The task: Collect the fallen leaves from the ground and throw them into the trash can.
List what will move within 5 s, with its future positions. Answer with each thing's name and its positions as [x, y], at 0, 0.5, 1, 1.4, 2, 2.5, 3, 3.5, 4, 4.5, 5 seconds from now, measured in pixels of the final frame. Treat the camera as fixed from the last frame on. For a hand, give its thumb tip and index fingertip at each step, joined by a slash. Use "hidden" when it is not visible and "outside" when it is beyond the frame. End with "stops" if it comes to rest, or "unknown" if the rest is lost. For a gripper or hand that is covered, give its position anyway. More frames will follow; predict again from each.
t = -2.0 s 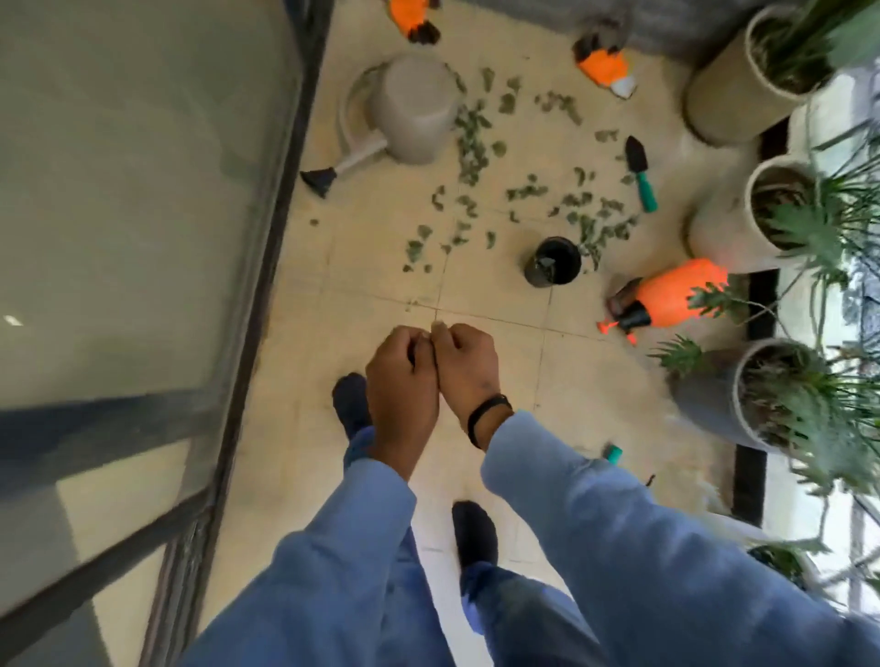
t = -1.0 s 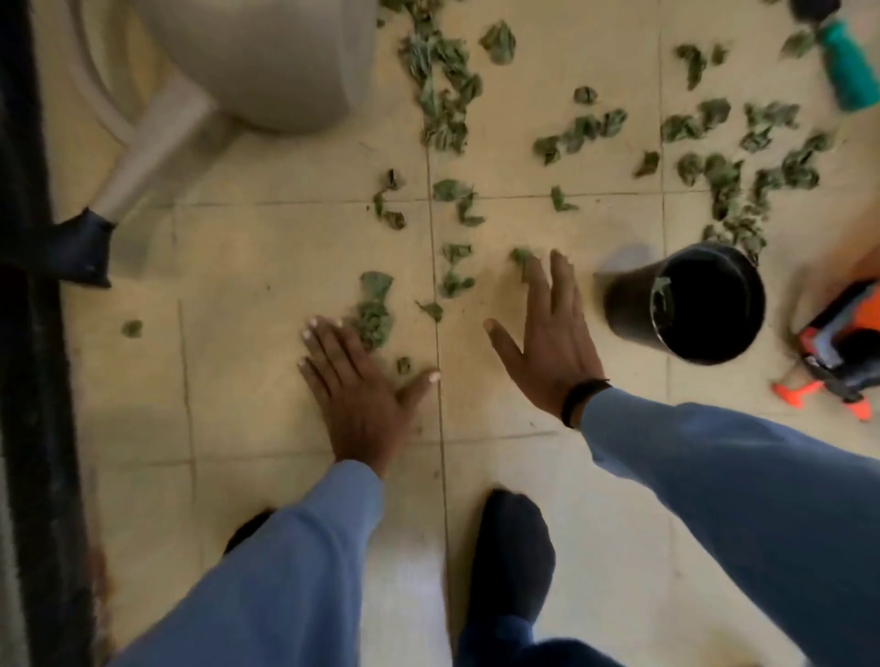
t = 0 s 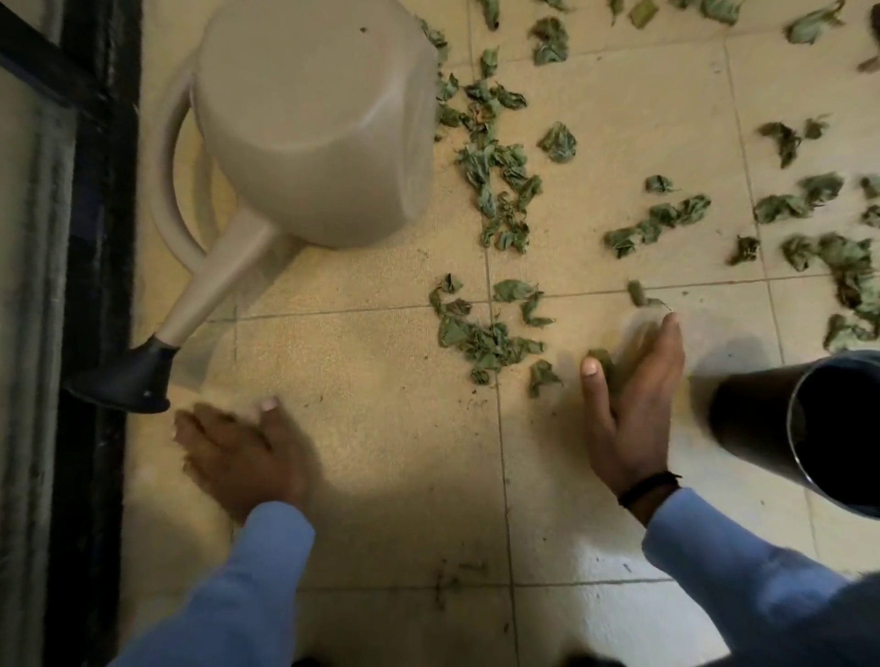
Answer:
bunch of dried green leaves: [484, 337] [531, 320] [535, 321] [554, 309] [577, 293] [669, 325] [694, 333] [678, 337] [647, 360] [659, 354] [667, 325]
left hand: [261, 404]/[194, 413] [545, 307]/[504, 250] [527, 308]/[504, 256] [602, 404]/[594, 277] [589, 299]/[575, 301] [688, 319]/[679, 309] [706, 341]/[696, 312] [585, 299]/[531, 263] [607, 199]/[559, 141] [631, 370]/[633, 315] [638, 251]/[622, 256]
right hand: [591, 357]/[662, 317] [584, 364]/[659, 315] [573, 328]/[601, 276] [682, 353]/[707, 322] [687, 305]/[635, 318] [653, 308]/[621, 296] [672, 305]/[652, 316] [693, 325]/[690, 347] [662, 349]/[664, 361] [682, 348]/[674, 359] [676, 325]/[664, 339]

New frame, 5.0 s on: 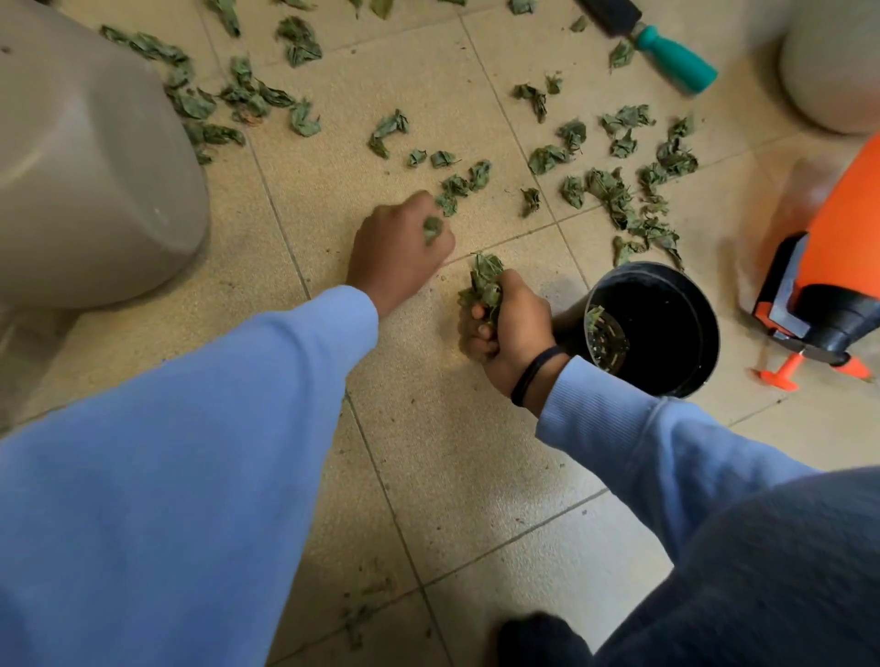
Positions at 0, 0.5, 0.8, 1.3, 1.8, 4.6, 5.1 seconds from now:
bunch of dried green leaves: [484, 286] [465, 288] [469, 287] [473, 299] [482, 293] hidden hidden
left hand: [439, 224]/[427, 233] [472, 277]/[484, 262] [477, 274]/[464, 222] [510, 297]/[454, 226] [482, 285]/[464, 236] unknown
right hand: [491, 283]/[480, 300] [462, 279]/[435, 282] [460, 269]/[422, 275] [459, 289]/[452, 305] [470, 279]/[464, 297] unknown

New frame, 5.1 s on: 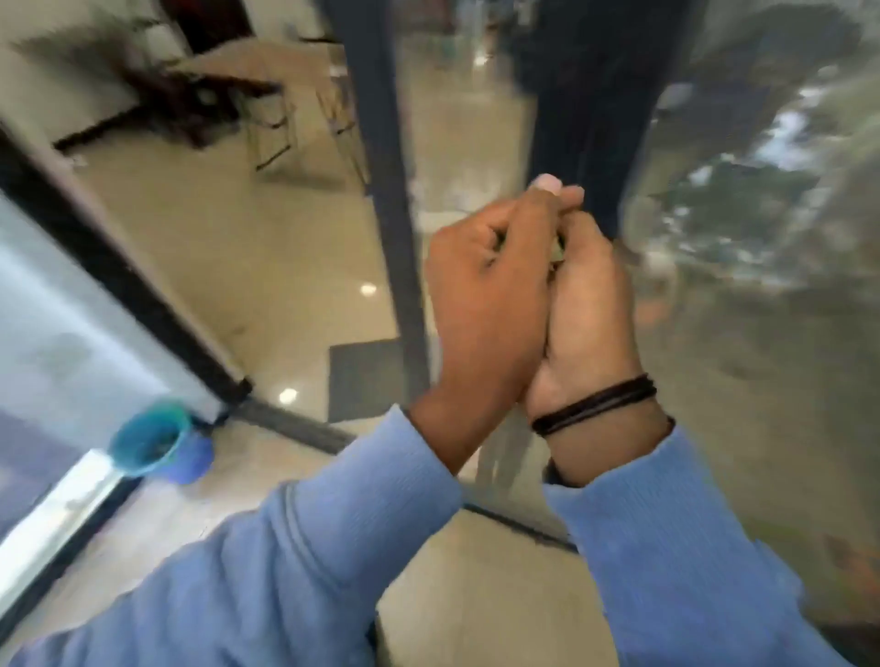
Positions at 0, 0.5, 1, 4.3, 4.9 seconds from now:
bunch of dried green leaves: [553, 250] outside outside hidden hidden
left hand: [534, 199]/[576, 220] outside outside outside outside
right hand: [546, 194]/[515, 215] outside outside unknown

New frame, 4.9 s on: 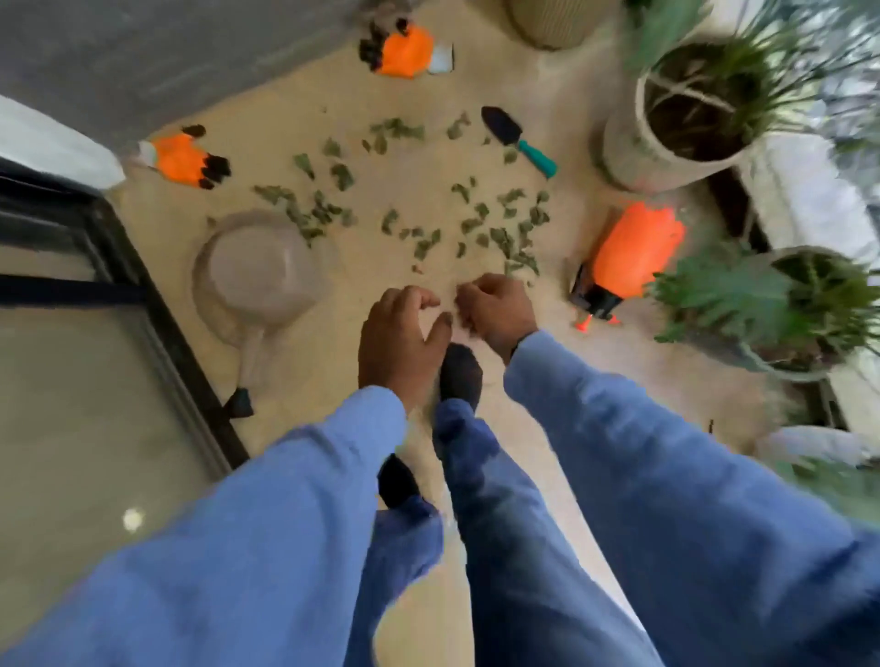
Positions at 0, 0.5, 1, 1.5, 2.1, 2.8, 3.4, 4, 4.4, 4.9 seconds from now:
bunch of dried green leaves: [498, 231] [498, 231] [494, 233] [460, 213] [448, 209] [427, 218] [427, 219] [433, 218] stops
left hand: [443, 317]/[433, 307] [424, 294]/[419, 253] [447, 254]/[450, 220] [450, 233]/[448, 208] [436, 244]/[419, 210] [441, 252]/[420, 210] [438, 248]/[417, 208] [438, 248]/[419, 209] [439, 246]/[418, 209] [444, 245]/[429, 206]
right hand: [457, 290]/[459, 309] [517, 234]/[535, 235] [486, 253]/[527, 225] [476, 217]/[499, 191] [468, 190]/[489, 172] [433, 198]/[441, 176] [434, 210]/[452, 184] [436, 168]/[449, 141] [435, 135]/[447, 116] [493, 164]/[468, 174]

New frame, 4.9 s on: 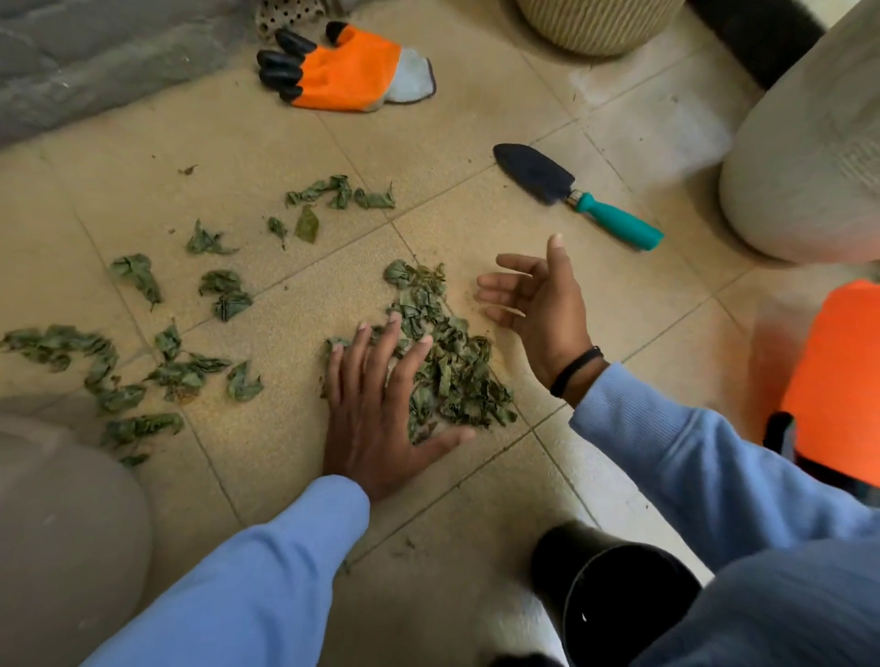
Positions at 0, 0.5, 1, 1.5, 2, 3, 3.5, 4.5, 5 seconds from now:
bunch of dried green leaves: [443, 360] [446, 364] [494, 267] [470, 127] [468, 190] [465, 284] [461, 280] [478, 302] [499, 295]
left hand: [471, 423]/[422, 338] [449, 347]/[456, 345] [488, 259]/[495, 257] [500, 80]/[487, 113] [493, 110]/[482, 101] [442, 344]/[427, 332] [467, 268]/[463, 291] [479, 310]/[472, 268] [440, 454]/[386, 344]
right hand: [552, 239]/[495, 264] [509, 255]/[471, 290] [470, 230]/[429, 258] [475, 100]/[429, 111] [439, 116]/[436, 143] [451, 251]/[455, 275] [450, 286]/[439, 294] [457, 260]/[419, 294] [488, 247]/[485, 270]

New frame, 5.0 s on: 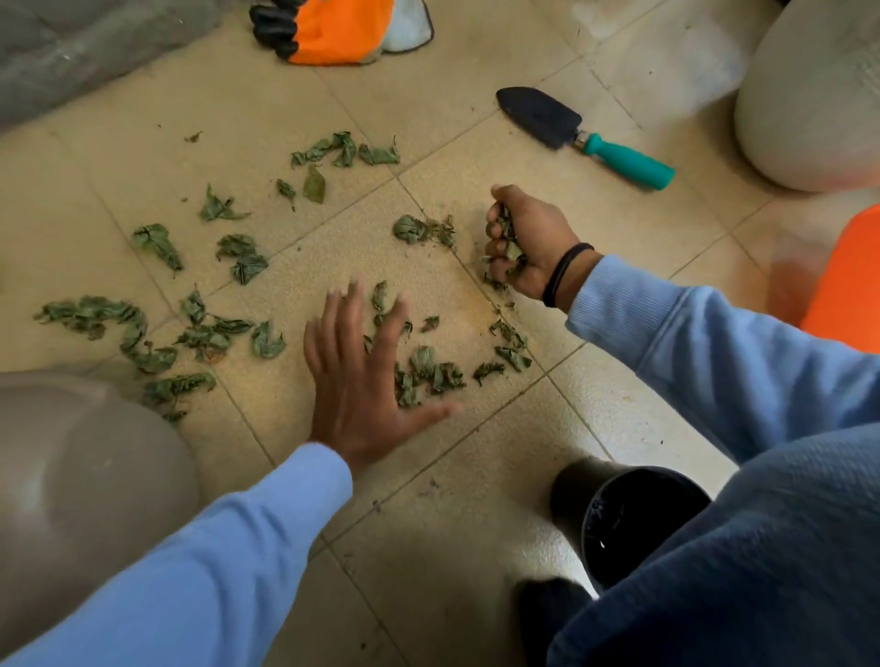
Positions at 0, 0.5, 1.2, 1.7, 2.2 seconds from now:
bunch of dried green leaves: [509, 241] [491, 254] [481, 249] [410, 123] hidden
left hand: [459, 396]/[401, 294] [443, 294]/[426, 289] [481, 253]/[473, 255] [396, 61]/[417, 43] unknown
right hand: [496, 193]/[495, 216] [478, 210]/[474, 235] [455, 244]/[438, 250] [401, 82]/[371, 83] unknown

